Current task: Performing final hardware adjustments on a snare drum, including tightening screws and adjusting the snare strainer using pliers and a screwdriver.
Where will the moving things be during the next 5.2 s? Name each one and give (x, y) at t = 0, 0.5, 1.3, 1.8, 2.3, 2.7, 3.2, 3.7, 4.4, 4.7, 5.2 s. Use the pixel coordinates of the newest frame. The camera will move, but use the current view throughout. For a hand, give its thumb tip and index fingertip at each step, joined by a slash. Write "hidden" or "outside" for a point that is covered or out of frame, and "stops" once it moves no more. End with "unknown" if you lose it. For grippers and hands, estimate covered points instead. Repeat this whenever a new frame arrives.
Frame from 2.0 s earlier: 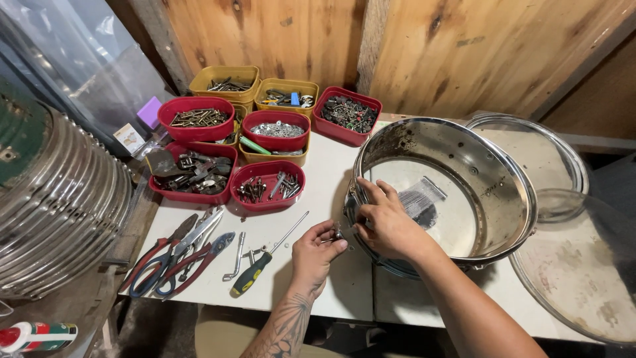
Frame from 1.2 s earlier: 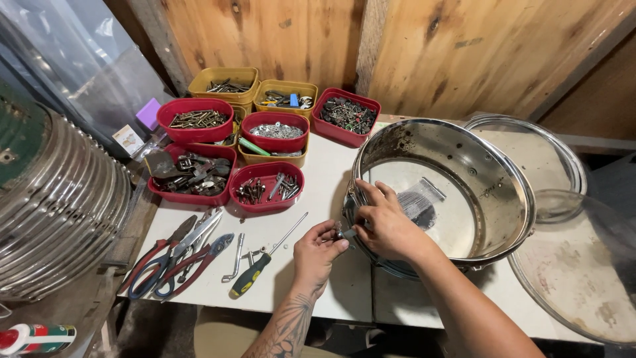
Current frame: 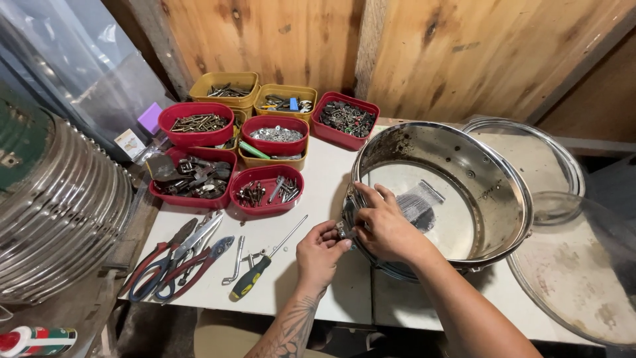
chrome drum hoop: (443, 194) (441, 194) (437, 193) (440, 195) (431, 195) (432, 195) (429, 190) (432, 189) (428, 186) (443, 185) (442, 187)
small metal strainer bracket: (344, 230) (344, 229) (347, 234) (351, 236) (366, 238) (368, 240) (373, 225) (369, 222) (313, 225) stops
left hand: (355, 243)/(335, 222) (356, 244)/(337, 221) (355, 247)/(337, 225) (353, 244)/(343, 227) (356, 237)/(348, 232) (356, 237)/(349, 232) (358, 223)/(351, 219) (360, 219)/(355, 216) (299, 234)/(299, 230) (297, 238)/(298, 236) (295, 242)/(296, 237)
right hand: (357, 233)/(359, 229) (356, 231)/(358, 229) (358, 234)/(362, 229) (356, 234)/(359, 228) (390, 241)/(390, 224) (418, 277)/(414, 238) (421, 260)/(422, 240) (448, 249)/(454, 221) (447, 245)/(454, 218) (464, 240)/(473, 213) (475, 230)/(485, 202)

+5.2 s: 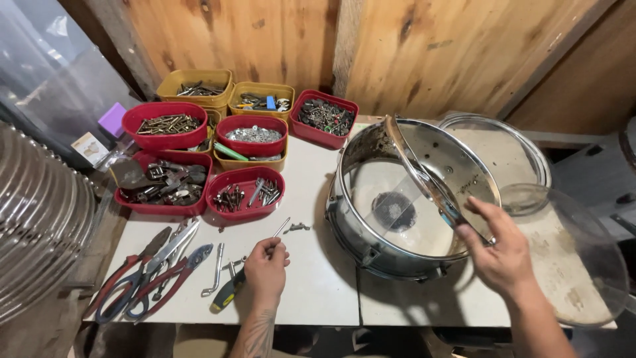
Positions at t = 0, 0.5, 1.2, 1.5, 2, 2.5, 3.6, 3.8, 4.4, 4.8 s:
snare wires: (417, 187) (417, 187) (400, 163) (404, 153) (408, 152) (409, 147) (450, 149) (457, 155) (447, 161) (454, 154)
left hand: (280, 245)/(281, 241) (309, 271)/(310, 265) (302, 265)/(303, 261) (310, 255)/(310, 249) (304, 263)/(303, 258) (304, 263)/(304, 257) (398, 196)/(395, 181) (400, 196)/(393, 178) (401, 187)/(386, 172) (407, 177)/(401, 163)
right hand: (462, 226)/(470, 198) (414, 200)/(408, 204) (379, 226)/(367, 216) (376, 231)/(372, 223) (373, 238)/(367, 224) (375, 236)/(368, 227) (413, 198)/(401, 181) (416, 198)/(406, 176) (417, 182)/(411, 167) (415, 181)/(412, 162)

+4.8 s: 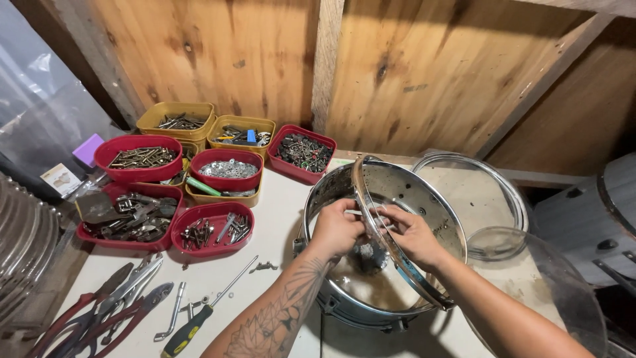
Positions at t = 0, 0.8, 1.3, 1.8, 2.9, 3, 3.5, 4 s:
snare wires: (383, 224) (398, 210) (404, 202) (414, 200) (402, 204) (400, 203) (393, 215) (395, 220)
left hand: (368, 225)/(365, 210) (356, 215)/(352, 202) (383, 215)/(373, 196) (407, 199)/(400, 203) (378, 232)/(369, 209) (380, 235)/(369, 209) (366, 233)/(359, 220) (346, 228)/(339, 221)
right hand: (375, 230)/(374, 210) (409, 208)/(400, 194) (406, 202)/(407, 188) (419, 203)/(412, 197) (411, 201)/(408, 195) (409, 201)/(406, 196) (388, 222)/(383, 211) (411, 237)/(397, 218)

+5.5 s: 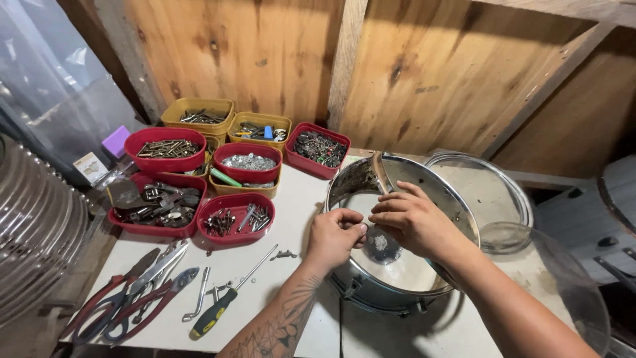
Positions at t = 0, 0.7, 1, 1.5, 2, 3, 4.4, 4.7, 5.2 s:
chrome drum hoop: (415, 224) (411, 220) (410, 218) (409, 220) (406, 221) (400, 222) stops
small metal strainer bracket: (284, 256) (284, 256) (292, 249) (285, 258) (312, 268) (321, 257) (322, 254) (323, 259) (318, 253)
left hand: (364, 226)/(361, 218) (278, 251)/(282, 248) (282, 253)/(287, 252) (286, 268)/(289, 258) (321, 277)/(313, 267) (332, 260)/(326, 253) (334, 264)/(327, 252) (332, 264)/(331, 257) (331, 264)/(324, 253)

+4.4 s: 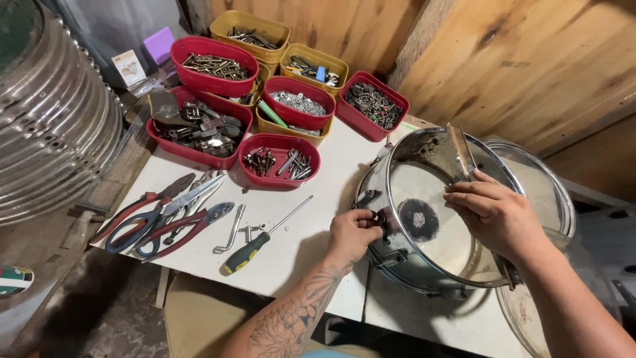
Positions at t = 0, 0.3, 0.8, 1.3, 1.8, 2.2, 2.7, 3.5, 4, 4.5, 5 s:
chrome drum hoop: (480, 206) (479, 206) (480, 206) (481, 206) (483, 205) (490, 208) stops
small metal strainer bracket: (379, 220) (377, 225) (375, 217) (382, 219) (385, 218) (380, 223) (379, 224) (381, 223) (381, 223) (397, 219) (425, 207)
left hand: (381, 232)/(373, 217) (377, 230)/(377, 224) (377, 230)/(370, 217) (384, 227)/(375, 217) (384, 222)/(379, 218) (380, 218)/(365, 211) (379, 217)/(364, 211) (381, 216)/(366, 210) (382, 218)/(367, 210) (395, 214)/(388, 201) (420, 212)/(412, 195)

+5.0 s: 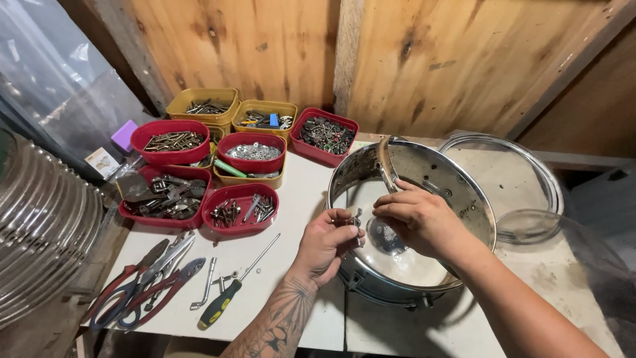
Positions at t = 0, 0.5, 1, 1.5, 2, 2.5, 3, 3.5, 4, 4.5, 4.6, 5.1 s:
chrome drum hoop: (413, 209) (412, 208) (413, 208) (412, 208) (414, 209) (414, 209) (414, 208) (415, 208) (415, 208) (413, 208) (416, 208) (426, 211)
snare wires: hidden hidden hidden hidden hidden hidden hidden hidden hidden hidden (418, 193) (416, 207)
small metal strainer bracket: (358, 225) (356, 225) (360, 223) (358, 221) (357, 217) (360, 216) (361, 215) (370, 217) stops
left hand: (356, 230)/(348, 215) (361, 230)/(350, 213) (365, 229)/(353, 210) (364, 227)/(351, 208) (367, 225)/(354, 207) (366, 224)/(357, 206) (364, 228)/(358, 205) (362, 226)/(365, 205) (363, 220)/(357, 208) (362, 218)/(353, 212) stops
right hand: (382, 216)/(374, 215) (381, 219)/(375, 217) (384, 219)/(374, 222) (385, 217)/(374, 221) (384, 218)/(373, 219) (382, 218)/(375, 220) (382, 218)/(376, 219) (379, 217)/(375, 214) (379, 219)/(375, 213) (385, 220)/(379, 207) (397, 228)/(400, 212) (368, 226)/(370, 217)

